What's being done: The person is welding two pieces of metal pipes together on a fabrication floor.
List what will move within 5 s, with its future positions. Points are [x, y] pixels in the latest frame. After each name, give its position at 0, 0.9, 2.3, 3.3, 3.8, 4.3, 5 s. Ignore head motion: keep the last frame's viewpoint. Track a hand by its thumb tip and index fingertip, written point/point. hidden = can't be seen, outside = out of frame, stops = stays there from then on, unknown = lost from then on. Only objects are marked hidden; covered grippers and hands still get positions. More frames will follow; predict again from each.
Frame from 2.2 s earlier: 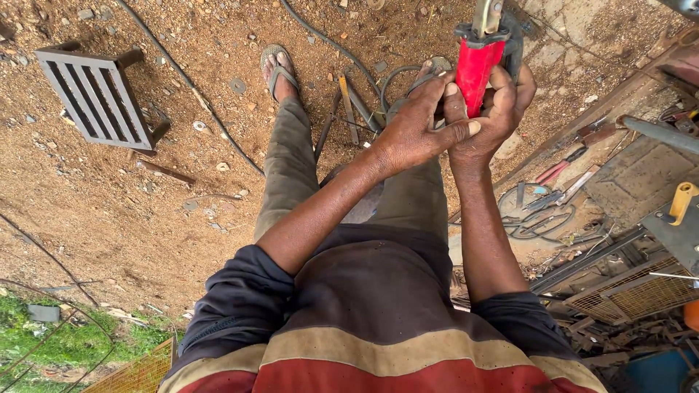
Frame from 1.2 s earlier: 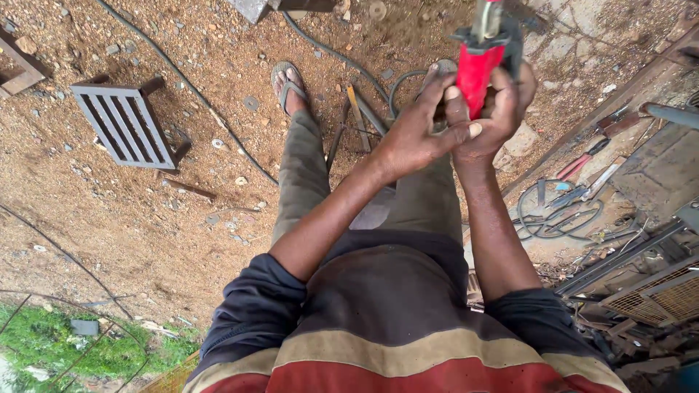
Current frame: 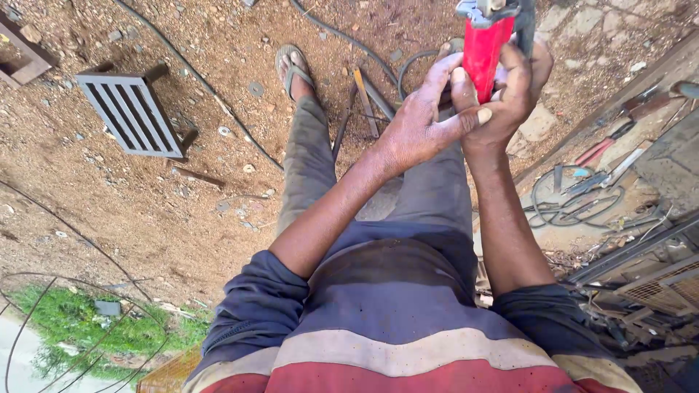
red welding electrode holder: [486, 39] [480, 28] [488, 34] [600, 1] hidden hidden [623, 97]
left hand: [486, 116]/[465, 49] [480, 112]/[461, 47] [486, 117]/[466, 55] [292, 210]/[270, 192] [365, 228]/[347, 210] [324, 227]/[301, 210] [330, 230]/[308, 215]
right hand: [460, 70]/[502, 42] [460, 65]/[492, 40] [463, 75]/[499, 48] [611, 82]/[628, 74] unknown

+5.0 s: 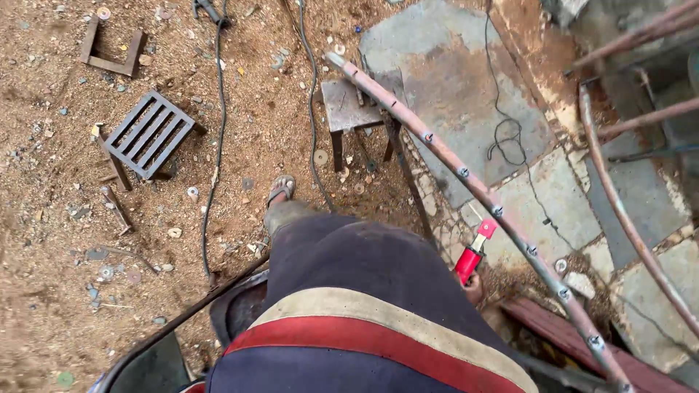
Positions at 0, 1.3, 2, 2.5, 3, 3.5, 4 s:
red welding electrode holder: [471, 257] [424, 214] [419, 211] [427, 192] stops
left hand: [272, 274]/[264, 252] [425, 218]/[418, 214] [420, 215]/[412, 209] [424, 211]/[418, 185] stops
right hand: [453, 268]/[462, 265] [419, 208]/[425, 212] [412, 202]/[422, 207] stops

